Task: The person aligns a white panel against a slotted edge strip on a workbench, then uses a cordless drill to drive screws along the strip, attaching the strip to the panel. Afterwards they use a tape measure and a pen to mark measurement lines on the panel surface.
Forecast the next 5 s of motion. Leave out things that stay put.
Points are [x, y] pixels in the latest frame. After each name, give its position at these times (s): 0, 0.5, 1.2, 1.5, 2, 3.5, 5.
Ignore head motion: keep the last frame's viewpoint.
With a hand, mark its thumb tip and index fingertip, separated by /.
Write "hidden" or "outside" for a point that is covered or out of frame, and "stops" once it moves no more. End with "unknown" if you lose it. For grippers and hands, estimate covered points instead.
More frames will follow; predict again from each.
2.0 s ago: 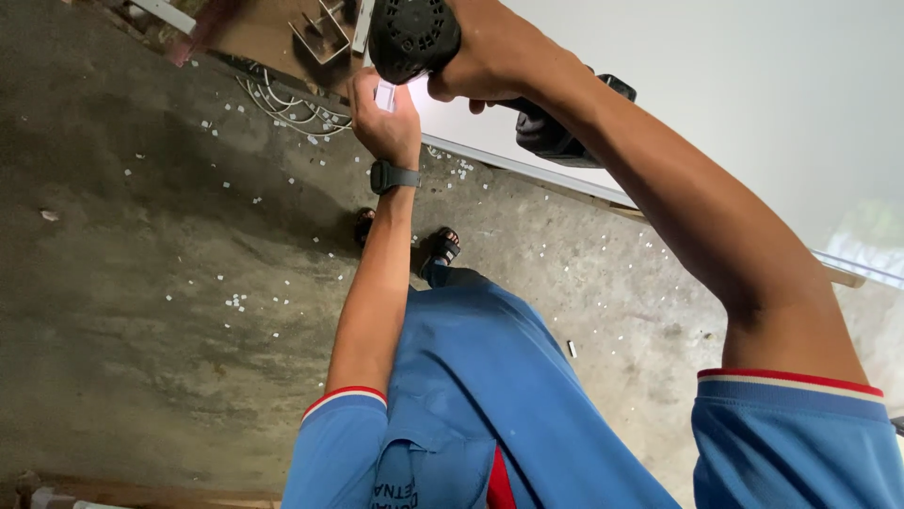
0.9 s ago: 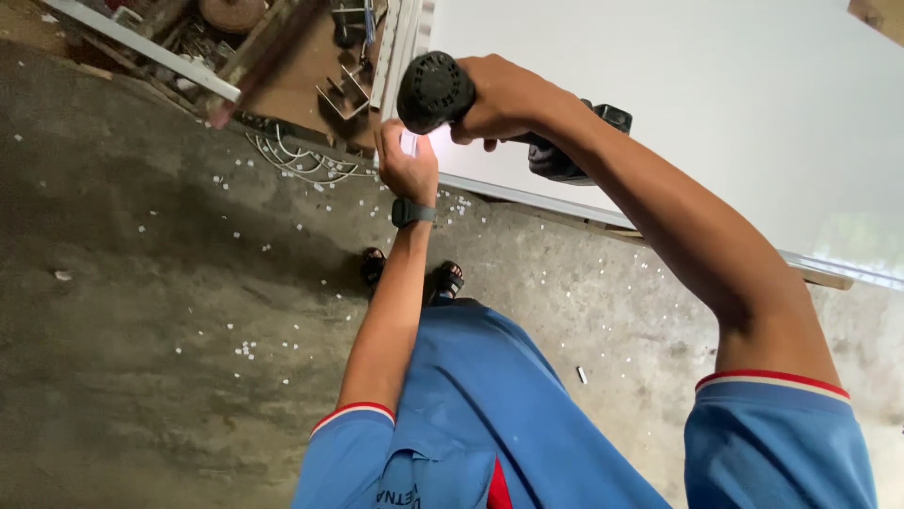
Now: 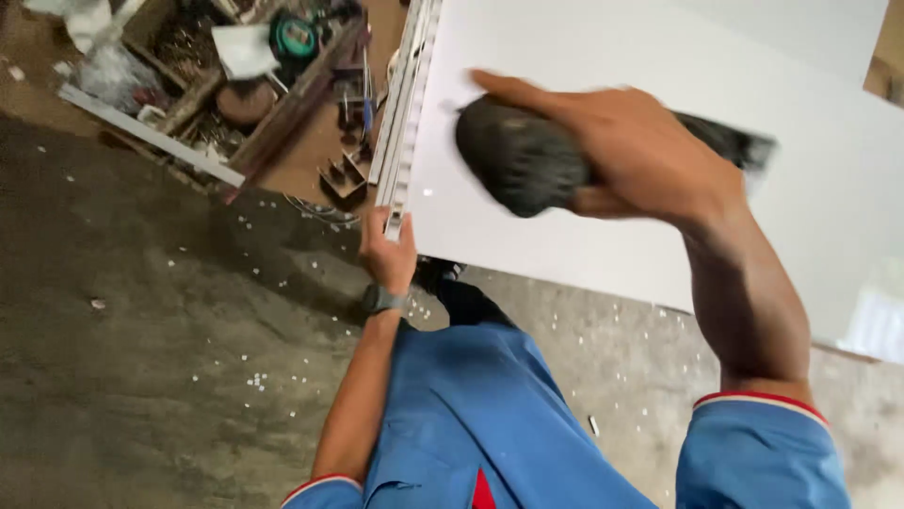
black cordless drill: [579, 153] [731, 204] [703, 158] [692, 149] [670, 145] [591, 136] [630, 137]
white slotted plastic strip: [412, 106] [461, 46] [441, 26] [475, 43] stops
small metal screw: hidden hidden hidden hidden hidden [511, 55] [546, 44]
left hand: [407, 216]/[389, 207] [457, 53]/[432, 28] [448, 31]/[426, 14] [431, 3]/outside [251, 98]/[253, 101] [501, 46]/[509, 50] [508, 56]/[485, 39]
right hand: [576, 191]/[479, 73] [697, 208]/[735, 128] [688, 164]/[713, 87] [667, 152]/[710, 76] [646, 155]/[677, 74] [565, 144]/[606, 85] [633, 136]/[618, 110]

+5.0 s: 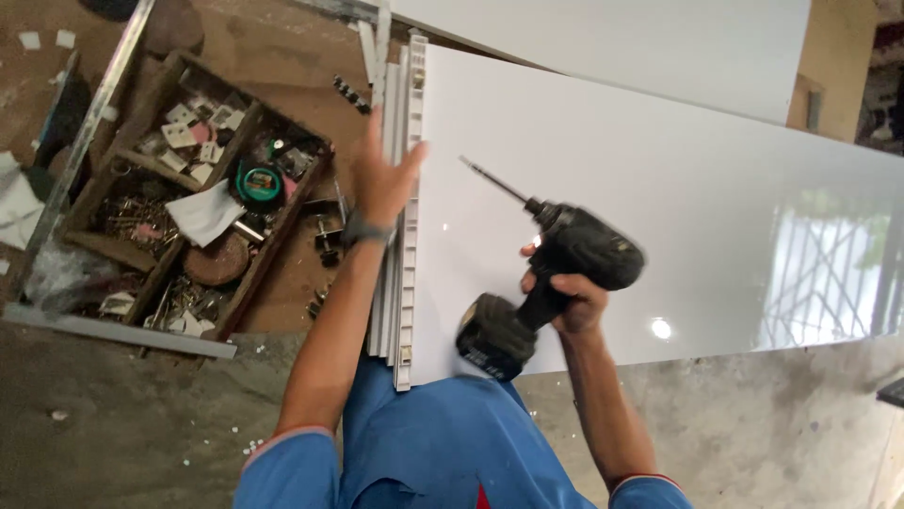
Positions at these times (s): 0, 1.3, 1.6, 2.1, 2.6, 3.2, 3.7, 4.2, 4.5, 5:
black cordless drill: [558, 276] [542, 103] [540, 99] [528, 98] [536, 99] [531, 93] [541, 90] [544, 84] [626, 108] [476, 239]
white slotted plastic strip: [411, 212] [413, 217] [417, 219] [425, 222] [429, 223] [437, 228] [439, 227] [438, 225] [425, 210] [339, 189]
small metal screw: [465, 160] [430, 79] [432, 81] [440, 81] [447, 85] hidden hidden hidden hidden hidden
left hand: [424, 146]/[393, 116] [448, 118]/[424, 101] [448, 122]/[421, 88] [444, 122]/[426, 100] [446, 125]/[424, 94] [448, 127]/[428, 99] [450, 132]/[427, 90] [449, 124]/[426, 82] [455, 82]/[415, 33] [300, 180]/[320, 166]
right hand: [560, 282]/[545, 234] [513, 105]/[503, 78] [511, 100]/[504, 75] [497, 101]/[504, 87] [506, 102]/[510, 90] [505, 93]/[507, 78] [515, 98]/[514, 73] [521, 93]/[521, 71] [603, 137]/[579, 77] [456, 266]/[431, 185]

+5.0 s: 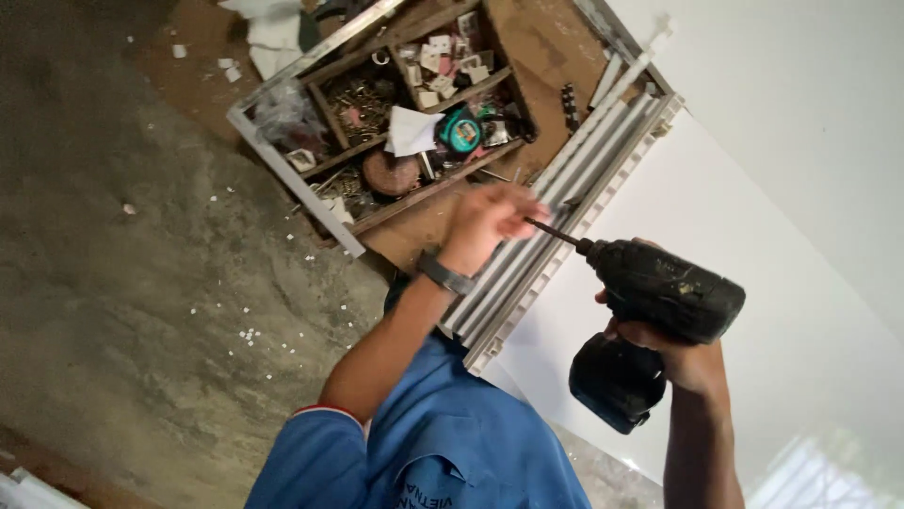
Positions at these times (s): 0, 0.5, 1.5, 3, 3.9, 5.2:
black cordless drill: [650, 314] [643, 356] [637, 378] [604, 348] [685, 266] [633, 362]
left hand: [513, 194]/[529, 192] [343, 91]/[366, 77] [333, 110]/[321, 107] [349, 91]/[361, 77] [351, 105]/[344, 89] [573, 181]/[562, 189]
right hand: [620, 326]/[631, 254] [619, 362]/[639, 289] [616, 382]/[628, 337] [577, 355]/[618, 278] [658, 258]/[670, 223] [611, 372]/[626, 327]

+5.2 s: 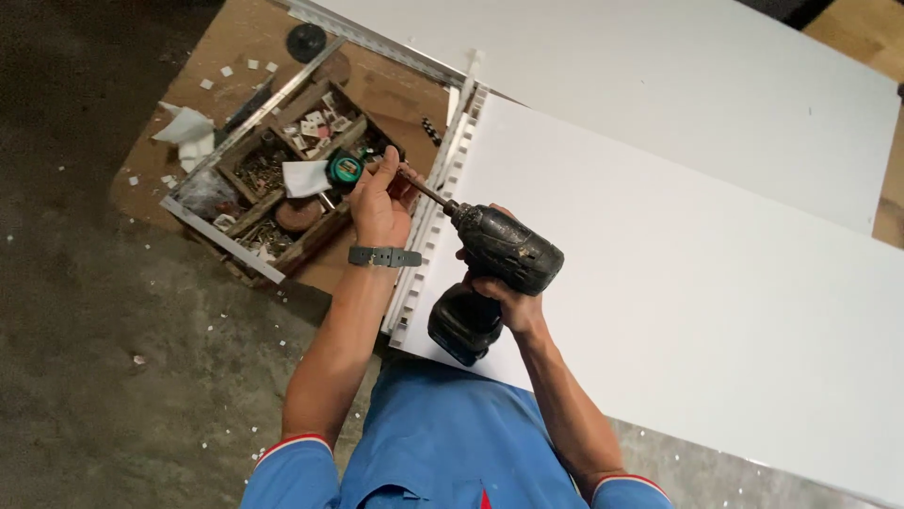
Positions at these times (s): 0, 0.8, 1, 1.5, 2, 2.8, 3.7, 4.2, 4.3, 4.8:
black cordless drill: [494, 271] [570, 250] [579, 212] [534, 115] [520, 103] [510, 103] [508, 100] [513, 106] [516, 111] [517, 115]
white slotted plastic strip: [438, 216] [433, 223] [438, 244] [437, 248] [438, 244] [433, 246] [432, 248] [433, 246] [434, 251] [434, 260]
small metal screw: [398, 170] [500, 147] [503, 126] [461, 91] [453, 91] [454, 90] hidden hidden hidden hidden
left hand: [389, 152]/[392, 165] [473, 155]/[449, 120] [485, 156]/[470, 134] [474, 153]/[455, 142] [477, 154]/[458, 140] [473, 150]/[457, 139] [478, 140]/[458, 146] [473, 145]/[455, 150] [479, 148]/[454, 156] [482, 172]/[456, 148]
right hand: [480, 287]/[474, 243] [548, 252]/[553, 223] [557, 209]/[566, 181] [513, 122]/[509, 100] [500, 108]/[498, 96] [488, 105]/[494, 103] [491, 101]/[497, 98] [494, 107]/[496, 99] [497, 111]/[499, 102] [502, 119]/[505, 110]

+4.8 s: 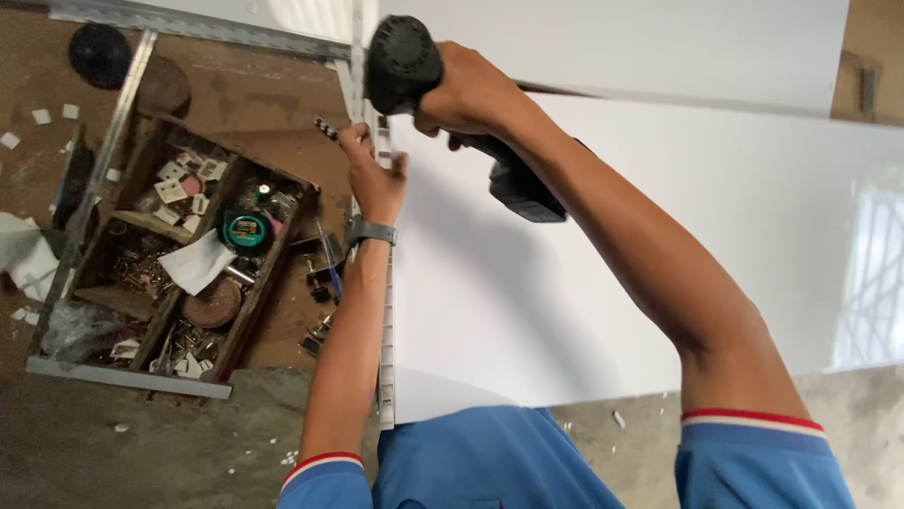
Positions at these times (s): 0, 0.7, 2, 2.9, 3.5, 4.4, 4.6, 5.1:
black cordless drill: [449, 110] [474, 103] [479, 127] [475, 134] [469, 136] [472, 134] [471, 133] [466, 129]
white slotted plastic strip: [388, 262] [403, 259] stops
left hand: [409, 147]/[367, 126] [423, 150]/[385, 123] [413, 156]/[394, 131] [411, 160]/[400, 135] [411, 162]/[402, 132] [408, 158]/[394, 131] stops
right hand: [431, 126]/[429, 103] [451, 124]/[440, 103] [461, 140]/[448, 108] [458, 144]/[441, 102] [459, 145]/[441, 90] [452, 142]/[442, 102] [452, 141]/[439, 105] [448, 137]/[433, 88]

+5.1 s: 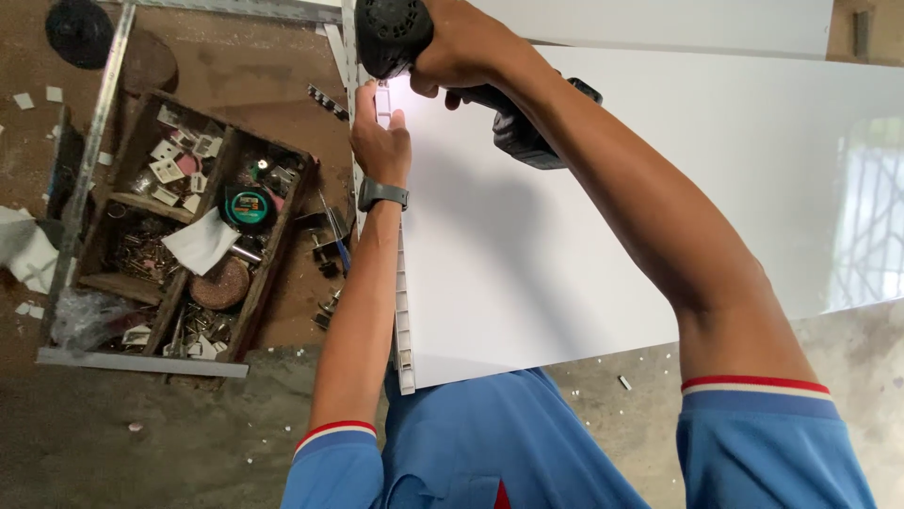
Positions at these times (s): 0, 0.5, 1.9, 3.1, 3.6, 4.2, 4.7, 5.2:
black cordless drill: [452, 76] [542, 30] [672, 227] [694, 247] [703, 251] stops
white slotted plastic strip: [401, 226] [396, 208] [259, 76] [358, 135] stops
left hand: [396, 114]/[377, 86] [396, 102]/[372, 70] [295, 191]/[279, 199] [418, 52]/[381, 49] [404, 64]/[385, 69] [401, 62]/[376, 62] [401, 66]/[382, 67] [408, 63]/[387, 71]
right hand: [432, 86]/[413, 29] [501, 57]/[505, 26] [653, 227]/[691, 157] [677, 242]/[714, 177] [673, 243]/[723, 179] [675, 243]/[726, 182] [689, 248]/[726, 181] [681, 243]/[727, 177]

